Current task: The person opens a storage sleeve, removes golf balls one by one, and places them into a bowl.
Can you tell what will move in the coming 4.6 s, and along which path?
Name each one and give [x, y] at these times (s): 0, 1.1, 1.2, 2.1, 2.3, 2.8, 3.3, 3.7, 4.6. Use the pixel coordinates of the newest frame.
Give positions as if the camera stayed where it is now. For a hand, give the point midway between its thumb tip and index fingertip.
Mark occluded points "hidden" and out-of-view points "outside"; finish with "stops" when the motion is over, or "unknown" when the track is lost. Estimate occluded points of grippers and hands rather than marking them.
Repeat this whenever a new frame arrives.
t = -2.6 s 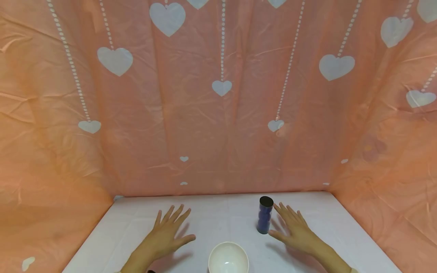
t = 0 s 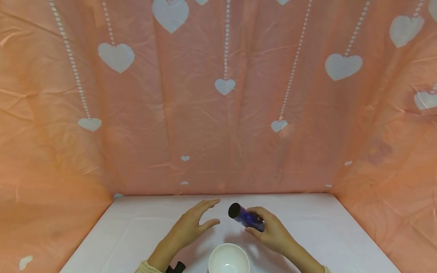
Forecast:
clear plastic storage sleeve: [249, 218] [243, 228] [243, 228] [242, 230] [242, 230] [241, 232] [240, 233] [239, 235] [241, 229]
black sleeve cap: [235, 211] [226, 222] [226, 221] [223, 224] [223, 225] [221, 229] [220, 232] [219, 233] [221, 222]
blue golf ball: [241, 215] [234, 225] [233, 224] [231, 226] [231, 227] [230, 230] [229, 233] [228, 233] [230, 225]
blue golf ball: [250, 219] [245, 228] [244, 228] [242, 230] [242, 230] [241, 232] [240, 234] [239, 235] [241, 229]
blue golf ball: [257, 224] [254, 232] stops
left hand: [217, 210] [226, 223] [226, 222] [224, 226] [223, 227] [222, 230] [222, 234] [222, 236] [221, 223]
right hand: [243, 221] [238, 230] [238, 230] [238, 232] stops

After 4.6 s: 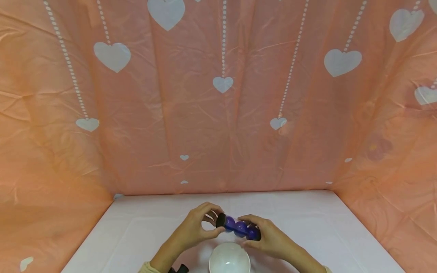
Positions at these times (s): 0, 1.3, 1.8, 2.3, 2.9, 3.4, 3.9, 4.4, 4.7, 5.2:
black sleeve cap: [221, 221] [219, 220] [216, 217] [212, 216] [211, 219] [208, 221] [206, 226] [203, 229] [201, 229] [199, 231]
blue golf ball: [252, 233] [252, 231] [253, 229] [256, 227] stops
left hand: [221, 222] [218, 223] [216, 218] [212, 217] [210, 219] [207, 222] [204, 227] [202, 230] [200, 230] [197, 231]
right hand: [236, 233] [238, 233] [239, 231] [242, 229] [244, 229] stops

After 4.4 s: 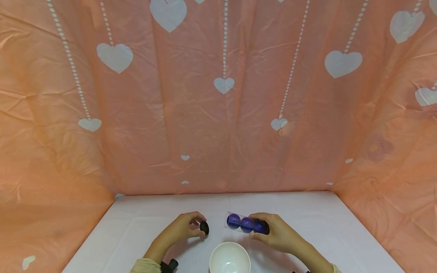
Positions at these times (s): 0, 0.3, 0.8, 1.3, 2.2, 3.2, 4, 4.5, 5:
left hand: [203, 230] [201, 231] [198, 231] [199, 229] [221, 219] [223, 221] stops

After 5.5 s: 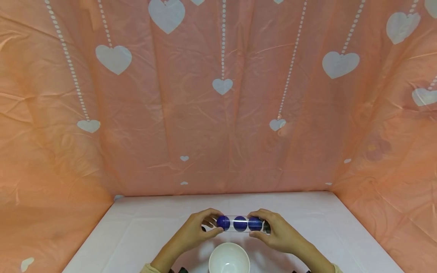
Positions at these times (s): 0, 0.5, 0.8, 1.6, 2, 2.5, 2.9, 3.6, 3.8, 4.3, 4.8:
blue golf ball: [223, 223] [218, 228] [219, 234] [223, 249] [224, 254] [226, 268] stops
left hand: [221, 224] [216, 230] [216, 236] [220, 251] [221, 256] [222, 256] [222, 248] [219, 225] [220, 225] stops

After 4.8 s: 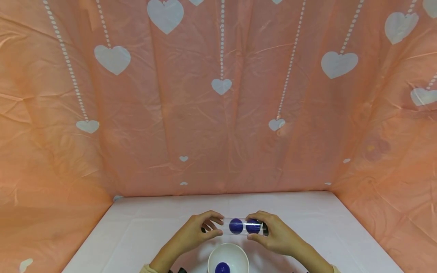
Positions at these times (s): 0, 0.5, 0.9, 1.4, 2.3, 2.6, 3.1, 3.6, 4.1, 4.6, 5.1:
blue golf ball: [236, 226] [229, 226] [224, 226] [224, 226] [222, 225] [218, 229] [219, 241] [222, 248] [225, 253] [233, 264] [233, 264]
left hand: [221, 227] [222, 227] [222, 228] [221, 228] [219, 227] [215, 230] [215, 243] [218, 249] [221, 250] [218, 237] [220, 227]

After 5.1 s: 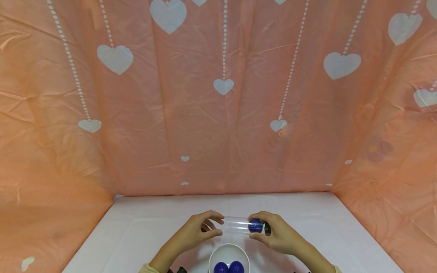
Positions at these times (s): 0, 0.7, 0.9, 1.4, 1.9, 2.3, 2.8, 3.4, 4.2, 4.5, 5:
blue golf ball: [255, 225] [254, 227] [254, 227] [255, 227] [254, 228] [248, 228] [232, 227] [223, 227] [219, 233] [219, 239] [221, 247]
left hand: [221, 227] [223, 228] [223, 228] [223, 229] [223, 229] [224, 229] [223, 229] [222, 230] [217, 236] [217, 242] [218, 249]

